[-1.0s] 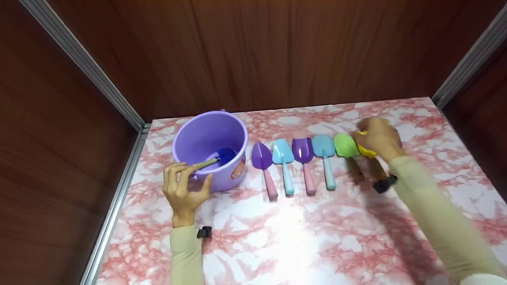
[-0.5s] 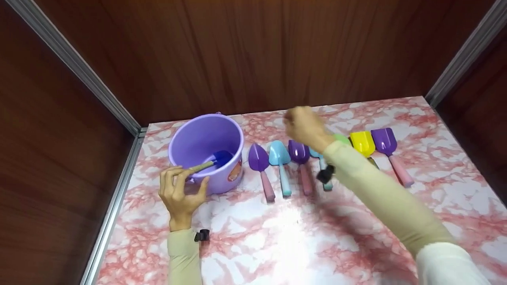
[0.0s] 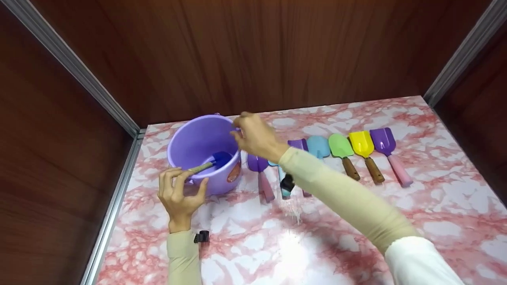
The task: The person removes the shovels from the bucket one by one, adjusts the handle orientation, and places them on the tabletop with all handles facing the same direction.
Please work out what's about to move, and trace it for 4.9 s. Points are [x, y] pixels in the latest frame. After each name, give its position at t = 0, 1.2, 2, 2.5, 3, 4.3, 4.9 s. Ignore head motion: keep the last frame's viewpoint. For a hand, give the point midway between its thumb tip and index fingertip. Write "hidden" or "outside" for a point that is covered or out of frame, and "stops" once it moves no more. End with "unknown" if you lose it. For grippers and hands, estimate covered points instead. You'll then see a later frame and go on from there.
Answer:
blue shovel with light wooden handle: [212, 163] hidden hidden hidden [210, 155] [257, 129] [317, 126]
right hand: [237, 129] [204, 167] [220, 157] [220, 158] [226, 151] [276, 140] [332, 141]

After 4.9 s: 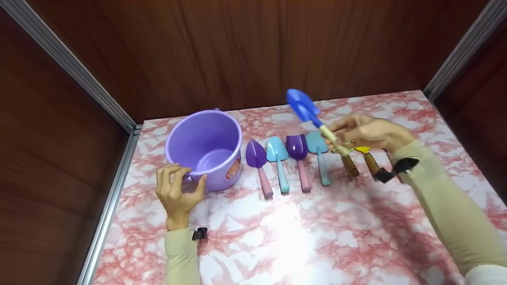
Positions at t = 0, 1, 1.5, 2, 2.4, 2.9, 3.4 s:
blue shovel with light wooden handle: [317, 122] [377, 127] [404, 129] [412, 139] [413, 145] [410, 148] hidden

